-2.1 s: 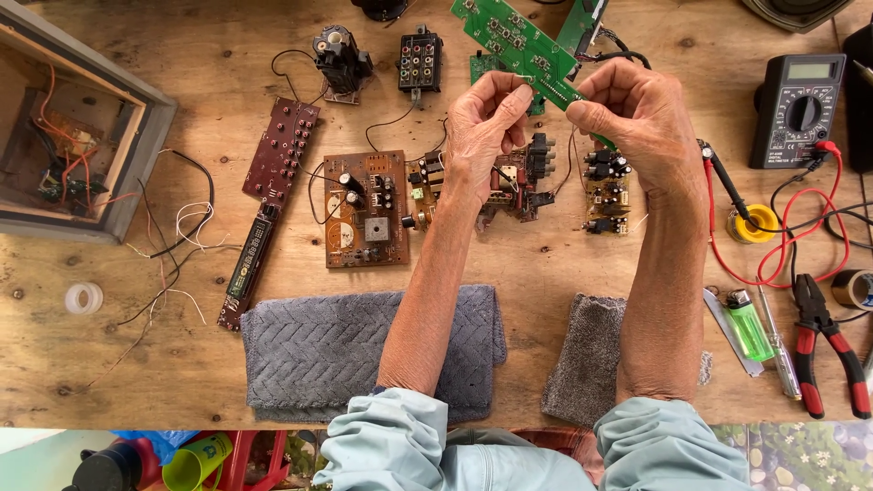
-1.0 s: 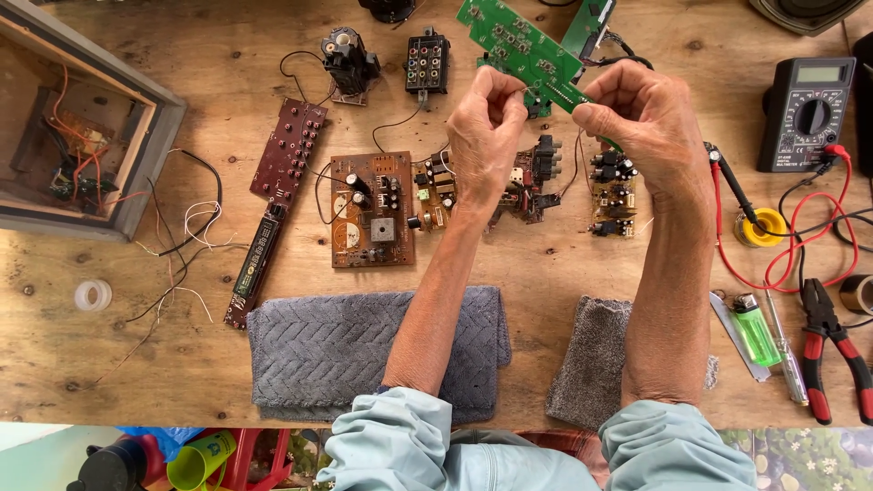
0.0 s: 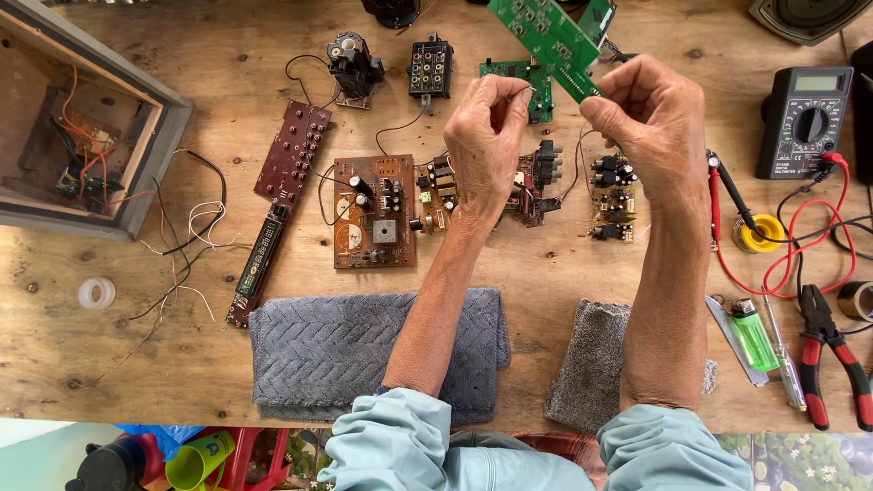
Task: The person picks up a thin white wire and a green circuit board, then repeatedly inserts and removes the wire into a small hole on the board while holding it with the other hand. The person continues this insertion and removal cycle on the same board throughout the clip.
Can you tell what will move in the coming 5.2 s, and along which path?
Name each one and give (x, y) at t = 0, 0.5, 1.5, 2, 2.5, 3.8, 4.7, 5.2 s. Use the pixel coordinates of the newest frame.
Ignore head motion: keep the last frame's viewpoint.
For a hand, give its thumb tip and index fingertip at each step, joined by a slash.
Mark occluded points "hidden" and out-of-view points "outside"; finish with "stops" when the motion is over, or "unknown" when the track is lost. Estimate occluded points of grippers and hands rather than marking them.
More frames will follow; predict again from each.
long green circuit board with buttons: (557, 41) (578, 50) (535, 57) (533, 58) (534, 58) (529, 55) (529, 54) (520, 55)
thin white wire: (531, 87) (554, 109) (517, 81) (523, 83) (528, 86) (536, 107) (528, 99) (522, 97)
left hand: (528, 92)/(526, 95) (537, 106)/(536, 114) (507, 88)/(508, 96) (506, 103)/(516, 105) (504, 109)/(518, 109) (526, 91)/(520, 89) (517, 84)/(528, 83) (534, 93)/(528, 85)
right hand: (579, 101)/(594, 99) (584, 80)/(592, 86) (567, 114)/(583, 114) (565, 115)/(581, 113) (566, 115)/(582, 113) (560, 115)/(578, 113) (561, 108)/(572, 105) (557, 109)/(566, 107)

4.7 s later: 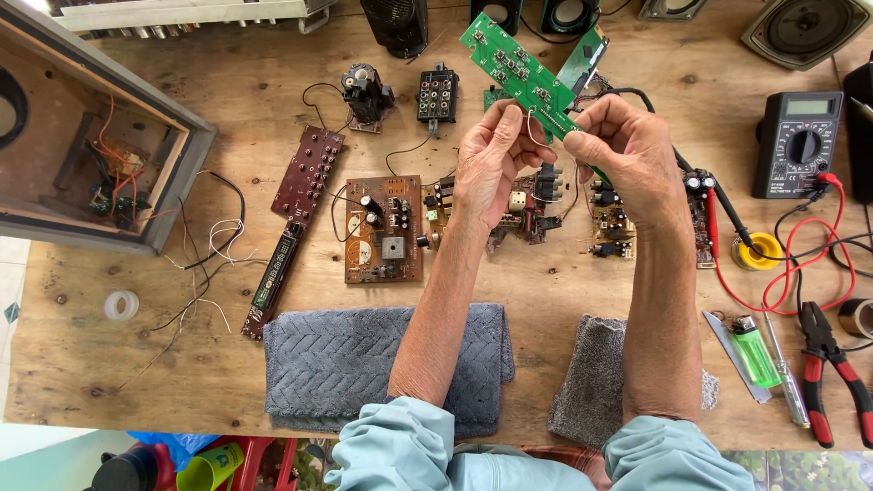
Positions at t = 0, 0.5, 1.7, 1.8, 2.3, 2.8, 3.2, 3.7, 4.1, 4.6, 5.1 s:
thin white wire: (529, 125) (523, 124) (526, 123) (522, 121) (525, 113) (524, 111) (536, 102) (528, 103) (529, 105) (519, 111) (521, 114)
left hand: (519, 112)/(530, 110) (534, 120)/(529, 113) (521, 118)/(510, 129) (520, 119)/(512, 127) (522, 119)/(513, 125) (514, 117)/(508, 122) (530, 118)/(524, 121) (524, 113)/(522, 115) (517, 114)/(525, 111) (510, 112)/(509, 121) (520, 120)/(517, 124)

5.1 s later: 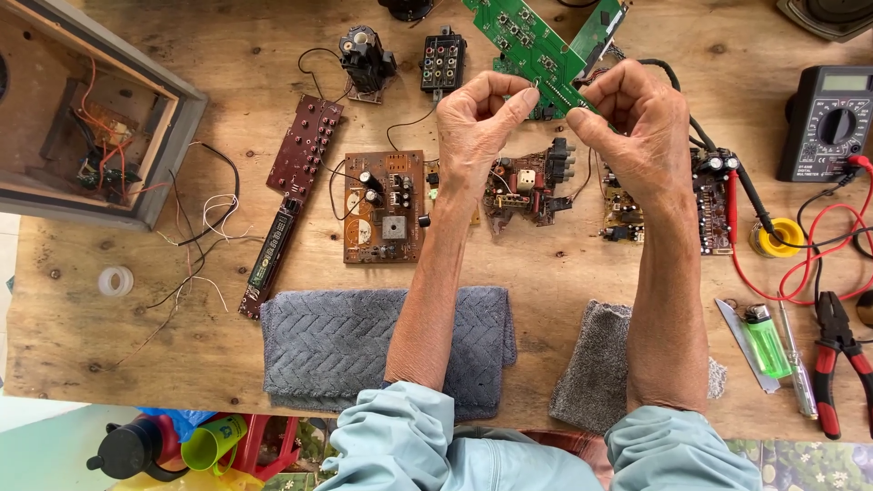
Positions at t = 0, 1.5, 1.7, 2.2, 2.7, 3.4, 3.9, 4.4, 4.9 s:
left hand: (534, 92)/(529, 96) (516, 81)/(523, 80) (528, 85)/(529, 79) (529, 84)/(532, 93) (529, 82)/(531, 105) (517, 81)/(523, 96) (523, 82)/(526, 80) (524, 84)/(525, 90) (512, 82)/(518, 88)

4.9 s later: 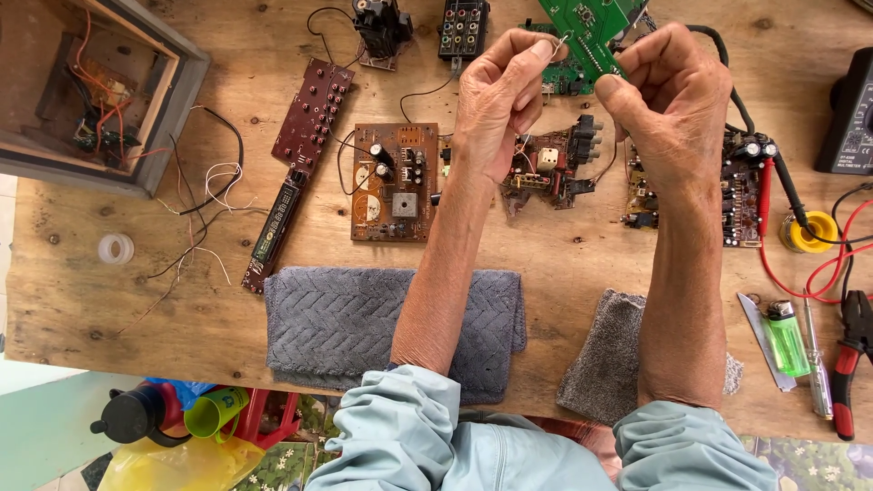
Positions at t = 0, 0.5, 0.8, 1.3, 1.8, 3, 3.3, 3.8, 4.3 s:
thin white wire: (559, 45) (571, 36) (564, 40) (557, 103) (559, 49) (562, 38) stops
left hand: (545, 49)/(550, 56) (556, 49)/(558, 47) (556, 50)/(554, 50) (553, 46)/(555, 53) (557, 55)/(556, 64) (556, 45)/(562, 48) (564, 50)/(563, 53) (554, 48)/(560, 48) (554, 48)/(559, 52)

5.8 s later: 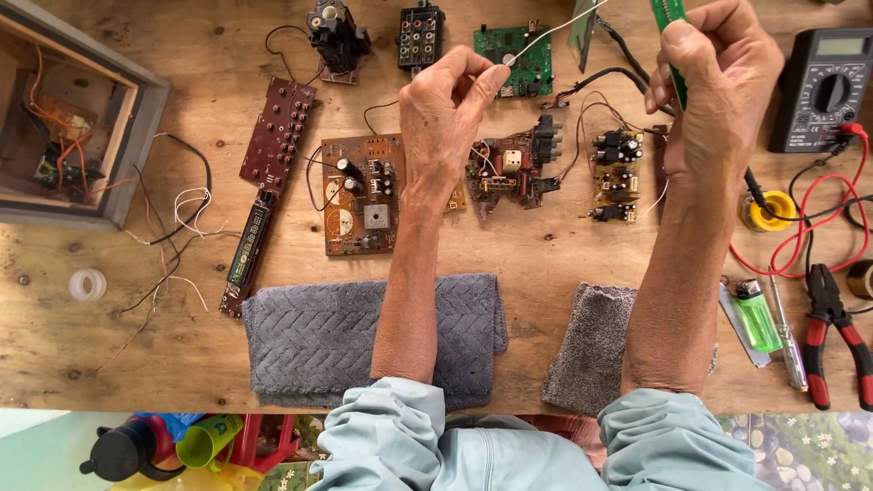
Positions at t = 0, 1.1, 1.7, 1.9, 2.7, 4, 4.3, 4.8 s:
long green circuit board with buttons: (671, 20) (578, 16) (513, 25) (507, 17) (529, 22) (576, 34) (575, 24) (641, 11)
thin white wire: (552, 30) (531, 22) (488, 24) (483, 25) (488, 26) (543, 49) (544, 51) (592, 37)
left hand: (503, 66)/(495, 88) (504, 65)/(503, 72) (514, 65)/(509, 71) (513, 63)/(505, 71) (525, 61)/(519, 73) (556, 81)/(551, 85) (548, 75)/(543, 76) (551, 91)/(543, 96)
right hand: (670, 34)/(681, 43) (590, 58)/(602, 63) (617, 38)/(609, 50) (627, 58)/(628, 54) (667, 54)/(675, 65) (575, 104)/(576, 107) (539, 118)/(548, 104) (646, 57)/(650, 45)

